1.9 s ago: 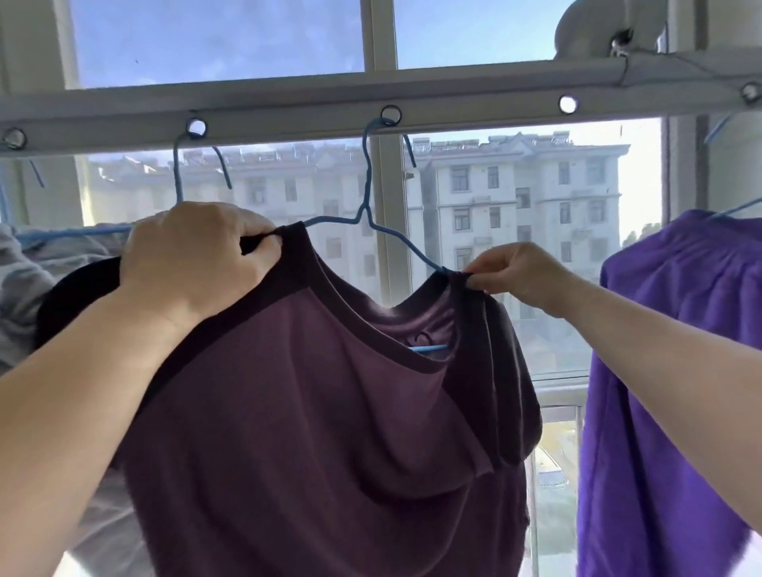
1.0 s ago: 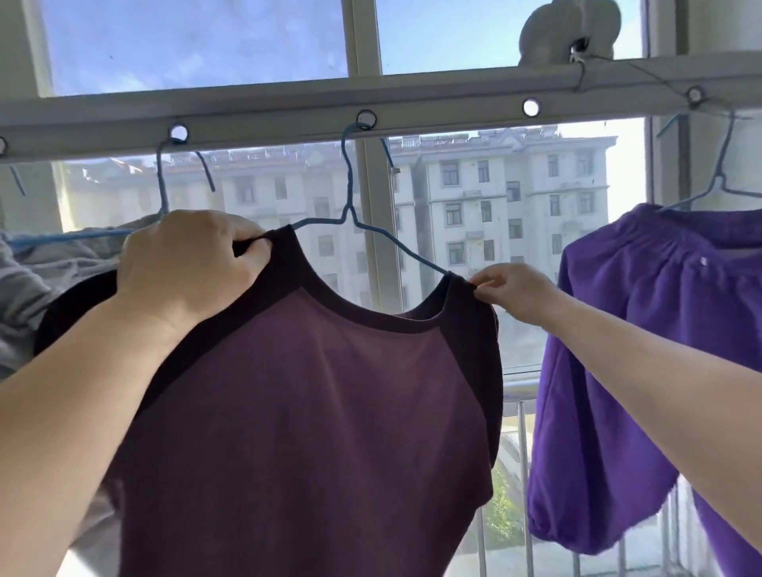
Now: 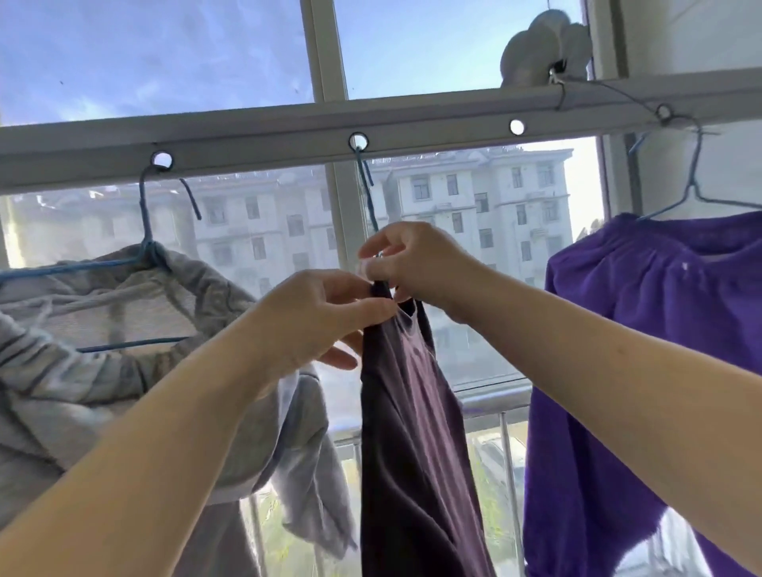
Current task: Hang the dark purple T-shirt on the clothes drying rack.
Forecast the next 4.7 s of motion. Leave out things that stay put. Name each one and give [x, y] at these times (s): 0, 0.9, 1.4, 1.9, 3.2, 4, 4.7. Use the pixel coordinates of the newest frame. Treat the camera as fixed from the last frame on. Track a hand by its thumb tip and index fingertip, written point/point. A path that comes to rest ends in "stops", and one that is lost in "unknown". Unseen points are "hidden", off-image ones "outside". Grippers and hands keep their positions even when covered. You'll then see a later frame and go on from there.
dark purple T-shirt on hanger: [417, 452] [471, 483] [458, 474] [461, 470] [472, 415] [461, 399] [449, 403]
bright purple pants on hanger: [649, 381] [649, 381] [649, 381] [649, 381] [745, 398] [699, 358] [644, 369]
light gray sweatpants on hanger: [155, 393] [155, 393] [155, 393] [119, 383] [260, 333] stops
left hand: [395, 306]/[400, 303] [361, 333]/[366, 349] [301, 344]/[302, 347] [194, 265]/[205, 247] [453, 245]/[460, 280] [474, 248]/[476, 288] [452, 242]/[462, 278]
right hand: [356, 264]/[354, 256] [381, 270]/[394, 240] [426, 261]/[418, 259] [380, 249]/[392, 241] [676, 214]/[701, 186] [720, 161]/[708, 180] [531, 208]/[541, 235]

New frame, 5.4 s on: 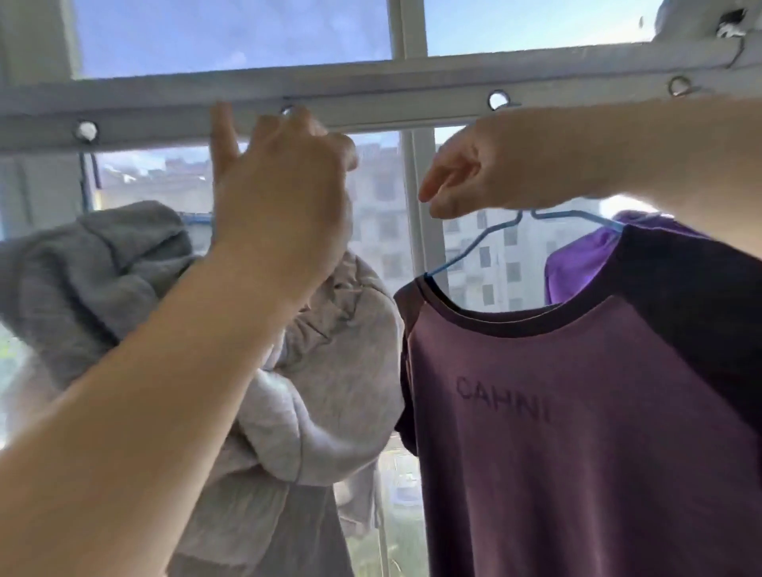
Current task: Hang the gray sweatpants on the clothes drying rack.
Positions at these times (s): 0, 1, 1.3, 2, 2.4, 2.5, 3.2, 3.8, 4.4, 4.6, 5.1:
light gray sweatpants on hanger: [250, 381] [276, 384] [302, 352] [394, 504] outside outside outside outside outside outside [285, 521]
left hand: [333, 178]/[351, 155] [220, 194]/[248, 188] [203, 207]/[238, 207] [294, 315]/[310, 301] [366, 564]/outside outside outside outside outside [341, 554]/outside [259, 386]/[220, 293]
right hand: [417, 210]/[411, 205] [265, 218]/[262, 227] [296, 219]/[275, 214] [386, 344]/[375, 364] [318, 538]/outside outside outside [373, 553]/outside outside/[362, 567] [364, 532]/[353, 547] [338, 284]/[345, 300]

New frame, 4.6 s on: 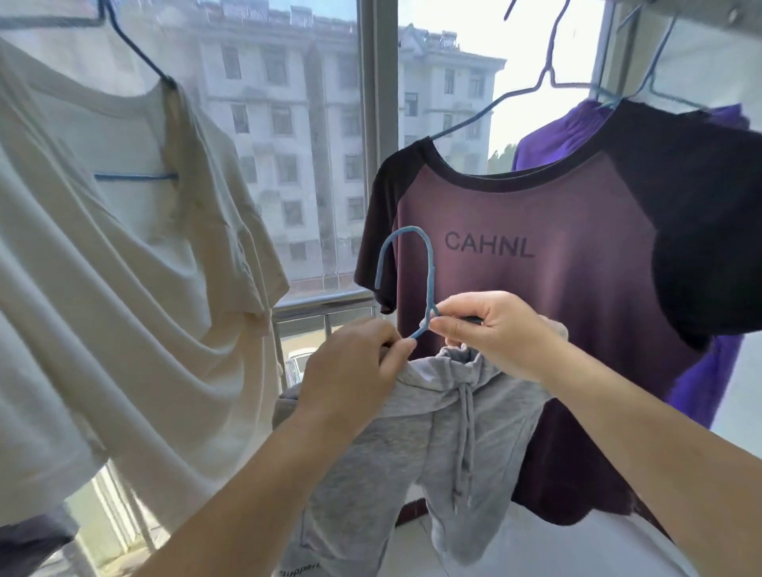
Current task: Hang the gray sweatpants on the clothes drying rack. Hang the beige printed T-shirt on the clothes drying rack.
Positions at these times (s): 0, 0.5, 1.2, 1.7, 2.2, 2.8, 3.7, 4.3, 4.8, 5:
light gray sweatpants on hanger: [417, 446] [438, 263] [422, 144] [409, 204] [524, 170] stops
beige Mickey T-shirt on hanger: [131, 309] [131, 309] [131, 309] [131, 309] [200, 313] [308, 285] [336, 276] [349, 275] [339, 273] [336, 280]
left hand: [414, 335]/[401, 355] [384, 190]/[310, 106] [390, 76]/[333, 1] [340, 87]/outside [51, 12]/[50, 24] [59, 5]/outside [189, 43]/[180, 85] [183, 58]/[163, 118] outside/[131, 43] outside/[142, 43]
right hand: [426, 322]/[422, 330] [420, 113]/[415, 135] outside [383, 13]/outside [163, 66]/[150, 74] [159, 62]/[166, 79] outside/[271, 27] outside/[306, 22] outside/[330, 47] outside/[316, 46]

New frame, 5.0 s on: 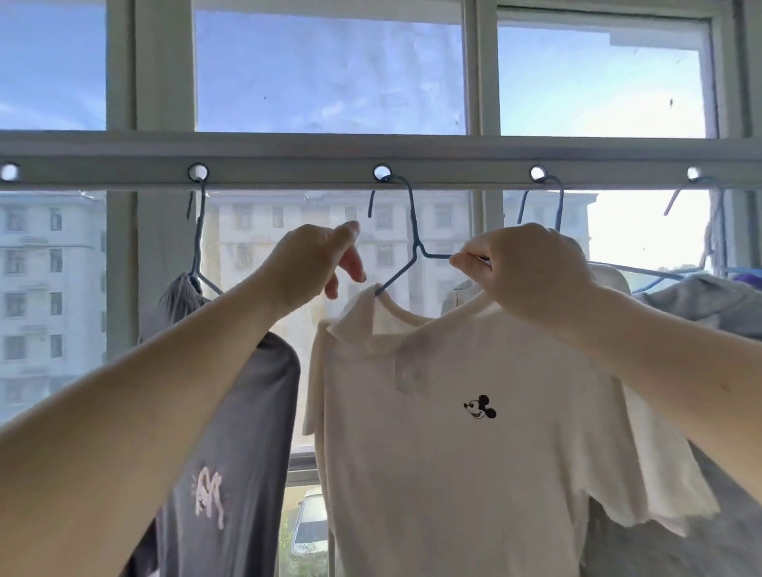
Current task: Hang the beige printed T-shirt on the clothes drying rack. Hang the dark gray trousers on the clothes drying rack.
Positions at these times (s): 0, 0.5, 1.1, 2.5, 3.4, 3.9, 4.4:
beige Mickey T-shirt on hanger: [464, 440] [470, 439] [455, 456] [397, 483] [367, 500] stops
dark gray trousers on hanger: [226, 452] [226, 452] [226, 452] [226, 452] [149, 548] [180, 449] [221, 428]
left hand: [355, 222]/[360, 279] [339, 331]/[345, 335] [299, 287]/[302, 311] [298, 298]/[319, 268] [106, 258]/[139, 262] [138, 288]/[161, 262] [179, 283]/[198, 262]
right hand: [452, 242]/[471, 271] [461, 245]/[464, 264] [466, 249]/[466, 264] [476, 325]/[467, 318] [263, 332]/[273, 336] [91, 306]/[151, 298] [181, 271]/[194, 282]

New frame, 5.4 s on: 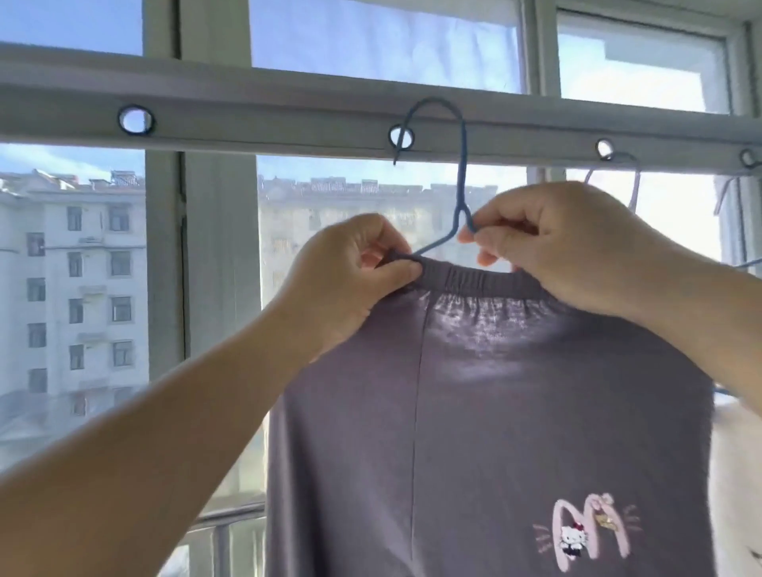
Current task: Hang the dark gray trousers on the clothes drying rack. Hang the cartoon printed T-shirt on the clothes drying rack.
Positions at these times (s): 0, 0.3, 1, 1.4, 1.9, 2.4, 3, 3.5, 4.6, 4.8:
dark gray trousers on hanger: [488, 434] [468, 541] outside outside [511, 523] [485, 451] [496, 476] [400, 502] stops
left hand: [423, 266]/[414, 262] [417, 403]/[396, 410] [351, 488]/[288, 502] [337, 459]/[360, 395] [384, 402]/[384, 295] [395, 317]/[397, 234] [350, 318]/[368, 272] [22, 305]/[85, 234] outside outside
right hand: [468, 228]/[453, 242] [421, 335]/[432, 365] [420, 435]/[462, 477] [421, 379]/[432, 420] [415, 264]/[430, 311] [422, 189]/[430, 232] [400, 193]/[431, 195] [56, 242]/[72, 254] [34, 301]/outside outside

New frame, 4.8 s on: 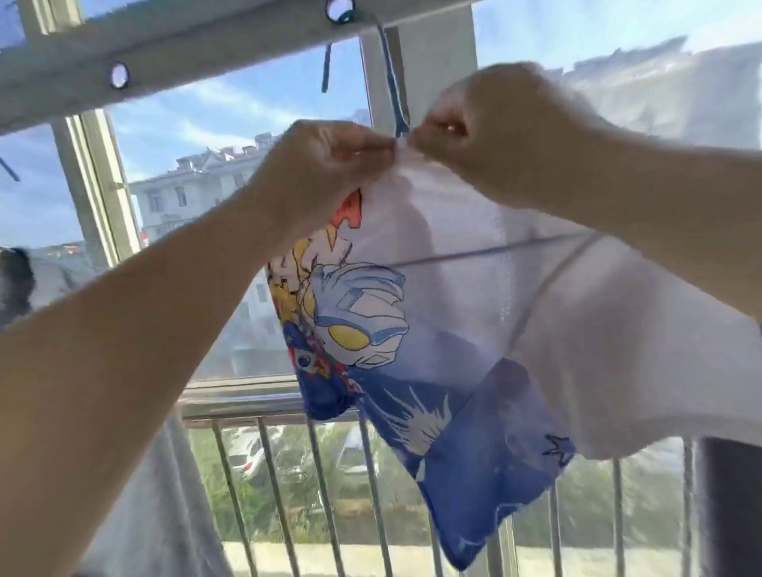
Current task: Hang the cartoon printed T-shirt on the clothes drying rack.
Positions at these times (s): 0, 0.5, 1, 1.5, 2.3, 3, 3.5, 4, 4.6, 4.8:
white and blue cartoon T-shirt on hanger: [452, 333] [405, 349] [447, 346] [412, 325] [369, 327] [363, 349] [370, 334] [408, 345] [445, 360] [425, 364]
left hand: [397, 152]/[409, 142] [402, 177]/[440, 197] [385, 217]/[376, 247] [331, 168]/[328, 184] [284, 189]/[296, 185] [278, 232]/[271, 221] [279, 248]/[288, 218] [302, 255]/[315, 249] [323, 259]/[326, 259] [313, 240]/[316, 252]
right hand: [409, 126]/[442, 165] [398, 137]/[434, 166] [422, 108]/[462, 142] [411, 137]/[462, 158] [387, 151]/[431, 166] [380, 149]/[425, 158] [373, 151]/[408, 163] [401, 145]/[416, 157] [329, 276]/[348, 269] [314, 280]/[334, 276]

